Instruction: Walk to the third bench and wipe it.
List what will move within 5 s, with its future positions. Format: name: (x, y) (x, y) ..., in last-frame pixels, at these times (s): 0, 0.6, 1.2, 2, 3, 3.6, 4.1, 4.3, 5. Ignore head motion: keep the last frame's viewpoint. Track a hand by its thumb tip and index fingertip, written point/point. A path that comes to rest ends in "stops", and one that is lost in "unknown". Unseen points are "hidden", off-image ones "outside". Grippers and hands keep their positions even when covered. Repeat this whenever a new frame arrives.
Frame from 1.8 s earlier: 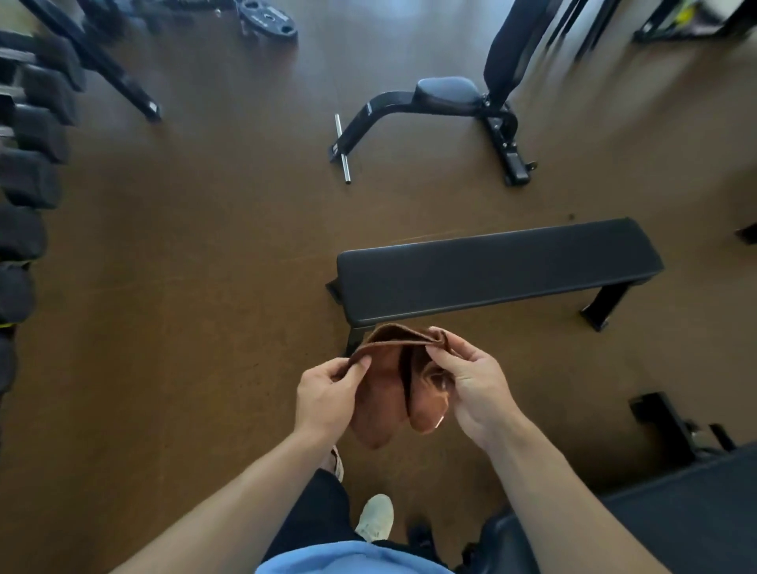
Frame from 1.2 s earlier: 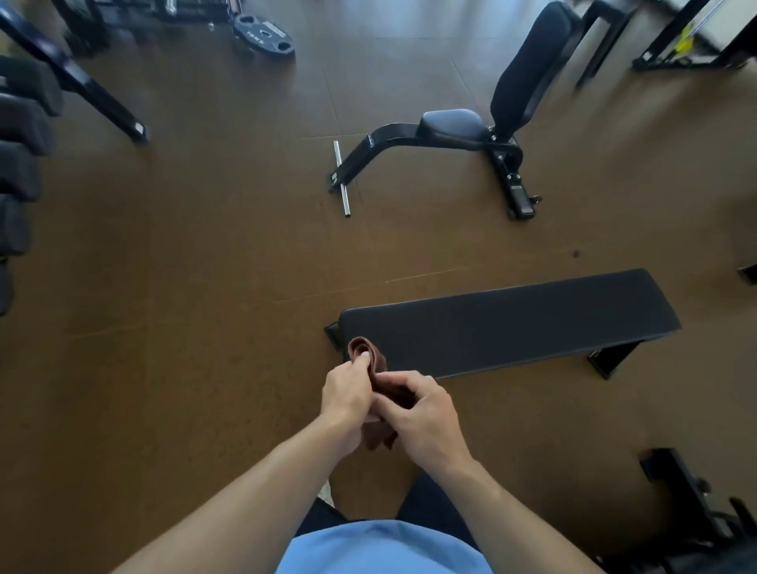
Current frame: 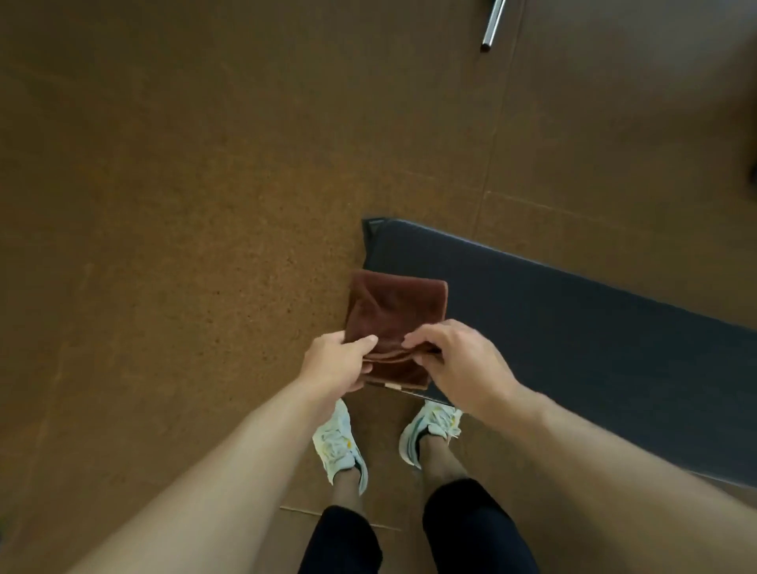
brown cleaning cloth: (395, 322) (401, 257) (418, 245) (469, 340) (505, 273) (462, 277) (457, 374) (540, 382) (578, 339)
left hand: (373, 334)/(377, 341) (325, 321)/(328, 333) (365, 280)/(354, 256) (445, 385)/(378, 289) (433, 396)/(384, 292) (424, 350)/(374, 287) (375, 377)/(345, 334) (471, 379)/(459, 314) (509, 406)/(497, 309)
right hand: (420, 354)/(404, 342) (366, 262)/(384, 220) (372, 249)/(415, 209) (444, 354)/(469, 313) (494, 286)/(496, 242) (438, 295)/(451, 246) (445, 415)/(438, 367) (511, 400)/(532, 358) (550, 354)/(562, 308)

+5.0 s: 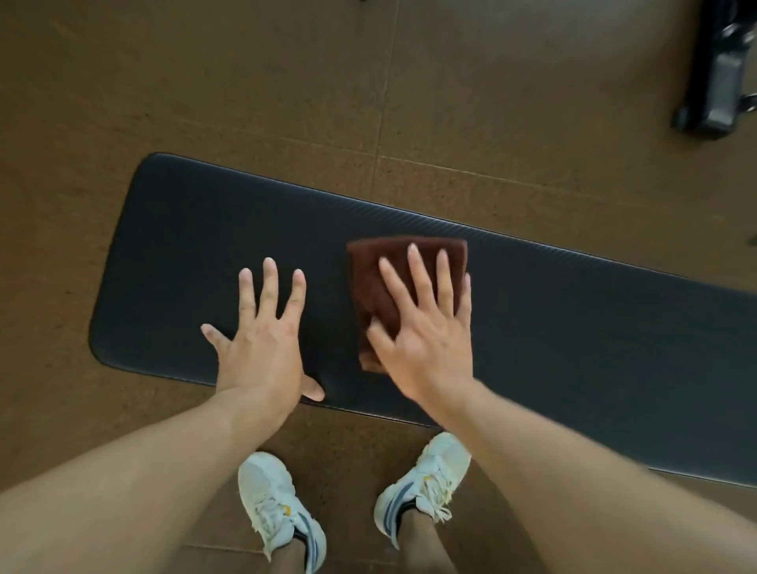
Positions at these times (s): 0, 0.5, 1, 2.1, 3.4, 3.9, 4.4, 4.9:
brown cleaning cloth: (408, 296) (404, 336) (454, 412) (551, 370) (625, 434) (563, 290) (686, 427) (728, 467)
left hand: (328, 390)/(293, 264) (327, 394)/(293, 266) (329, 394)/(293, 265) (468, 423)/(477, 312) (560, 405)/(547, 274) (463, 378)/(407, 324) (655, 403)/(635, 334) (661, 424)/(697, 351)
right hand: (373, 317)/(386, 259) (372, 365)/(378, 305) (423, 446)/(441, 390) (519, 389)/(543, 342) (595, 468)/(612, 413) (521, 291)/(536, 244) (659, 437)/(667, 390) (695, 500)/(719, 448)

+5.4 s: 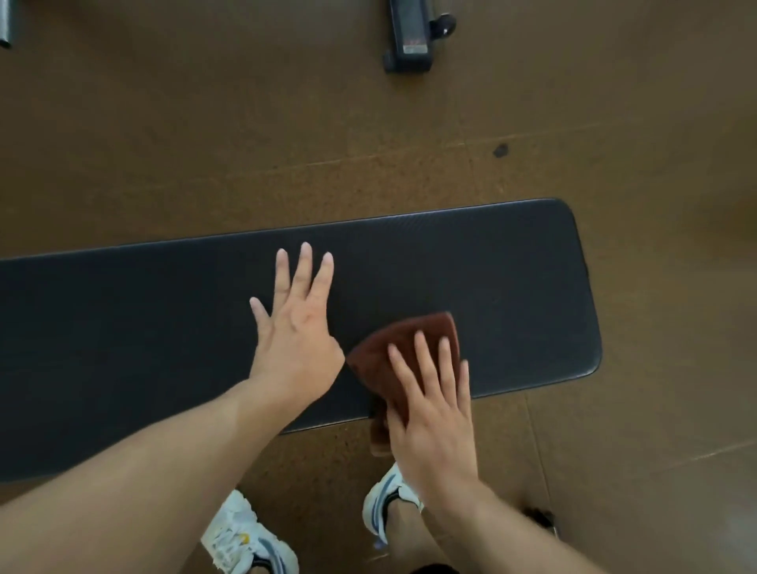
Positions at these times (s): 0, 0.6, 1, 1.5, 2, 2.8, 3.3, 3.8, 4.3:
brown cleaning cloth: (406, 369) (487, 313) (488, 219) (543, 252) (580, 310) (201, 354) (412, 350) (630, 216) (553, 279)
left hand: (318, 334)/(317, 245) (431, 374)/(443, 262) (425, 393)/(445, 272) (427, 395)/(441, 270) (423, 394)/(442, 271) (199, 345)/(229, 348) (347, 324)/(360, 334) (512, 130)/(537, 128) (548, 283)/(552, 235)
right hand: (392, 399)/(397, 344) (469, 337)/(487, 288) (483, 228)/(497, 185) (521, 251)/(548, 215) (583, 308)/(599, 295) (202, 354)/(207, 323) (445, 336)/(438, 356) (716, 305)/(713, 264) (537, 340)/(552, 305)

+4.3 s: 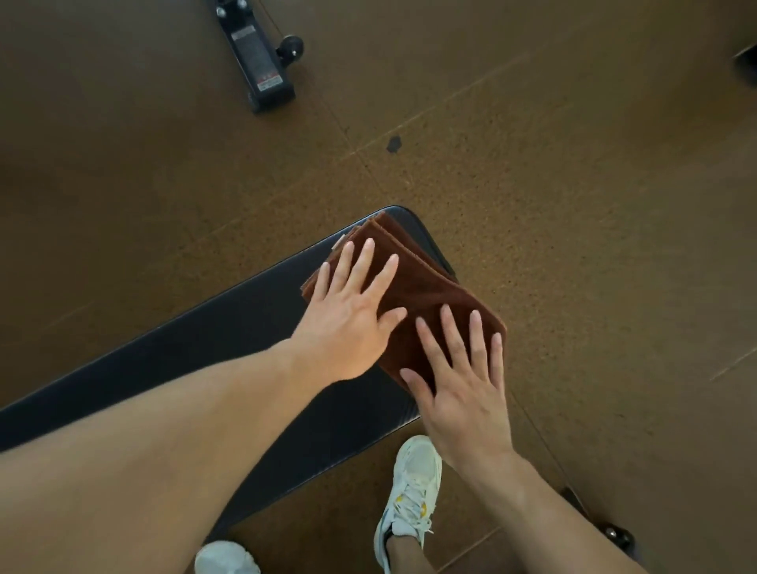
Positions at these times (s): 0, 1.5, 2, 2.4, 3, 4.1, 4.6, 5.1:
brown cleaning cloth: (408, 296) (263, 373) (421, 254) (414, 267) (205, 412) (398, 281) (327, 353) (89, 497)
left hand: (400, 304)/(393, 250) (246, 382)/(241, 324) (420, 251)/(422, 201) (403, 268)/(413, 217) (180, 435)/(199, 376) (387, 278)/(399, 224) (311, 364)/(323, 309) (56, 531)/(69, 464)
right hand: (409, 368)/(422, 320) (241, 417)/(264, 361) (409, 285)/(443, 244) (389, 297)/(427, 256) (176, 463)/(217, 413) (380, 305)/(411, 262) (312, 383)/(343, 336) (76, 541)/(114, 484)

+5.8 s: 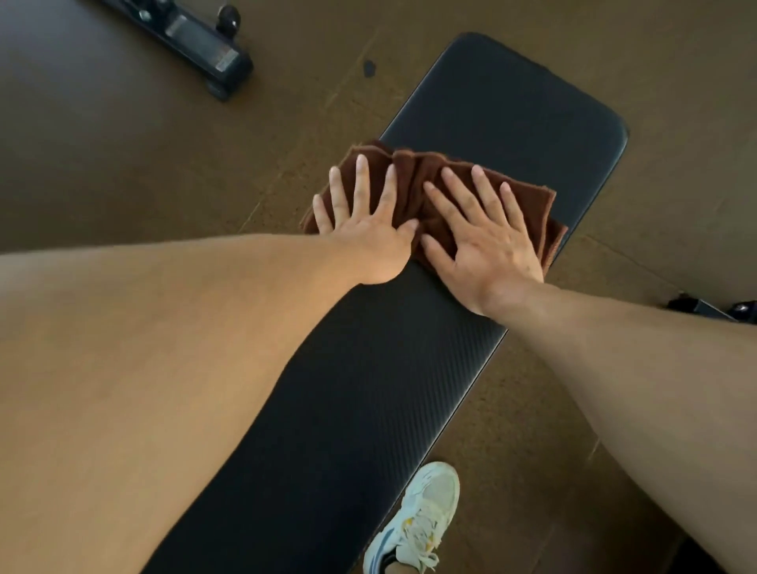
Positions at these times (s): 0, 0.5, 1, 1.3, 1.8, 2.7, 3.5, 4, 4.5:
brown cleaning cloth: (426, 211) (441, 184) (327, 354) (244, 480) (266, 451) (367, 324) outside (180, 502) (289, 379)
left hand: (415, 218)/(392, 164) (430, 186)/(415, 124) (315, 372)/(303, 308) (231, 504)/(211, 434) (253, 480)/(228, 412) (359, 348)/(343, 285) outside (169, 531)/(118, 485) (265, 380)/(250, 318)
right hand: (428, 232)/(435, 179) (436, 209)/(448, 155) (319, 388)/(335, 329) (244, 516)/(258, 451) (275, 491)/(270, 423) (369, 358)/(378, 300) outside (190, 531)/(172, 466) (275, 404)/(296, 346)

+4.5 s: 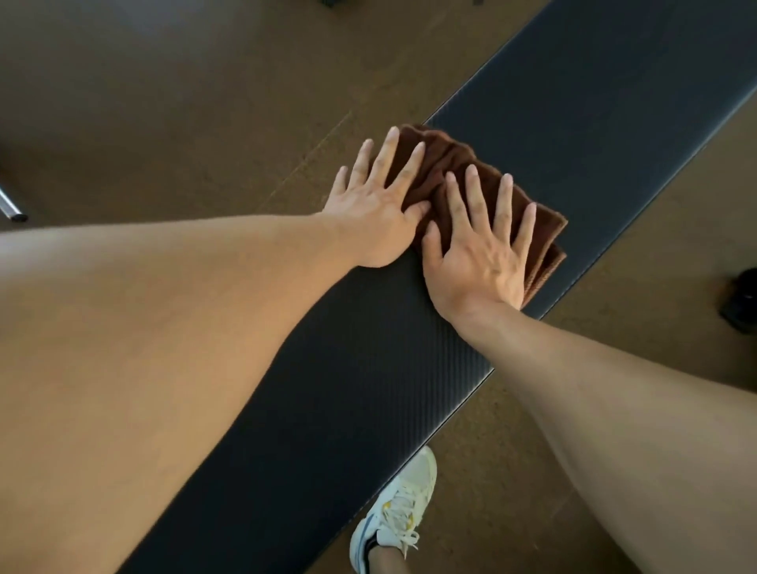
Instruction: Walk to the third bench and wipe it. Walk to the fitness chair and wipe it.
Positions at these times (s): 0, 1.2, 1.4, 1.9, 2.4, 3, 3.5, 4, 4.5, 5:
brown cleaning cloth: (447, 204) outside (134, 493) (311, 368) (131, 517) outside outside hidden hidden hidden
left hand: (425, 200)/(417, 142) outside/(27, 560) (135, 517)/(72, 469) (302, 373)/(293, 306) (107, 540)/(101, 468) outside outside unknown
right hand: (436, 218)/(459, 173) outside/(109, 540) (155, 523)/(138, 459) (307, 408)/(342, 357) (128, 558)/(142, 494) outside outside unknown

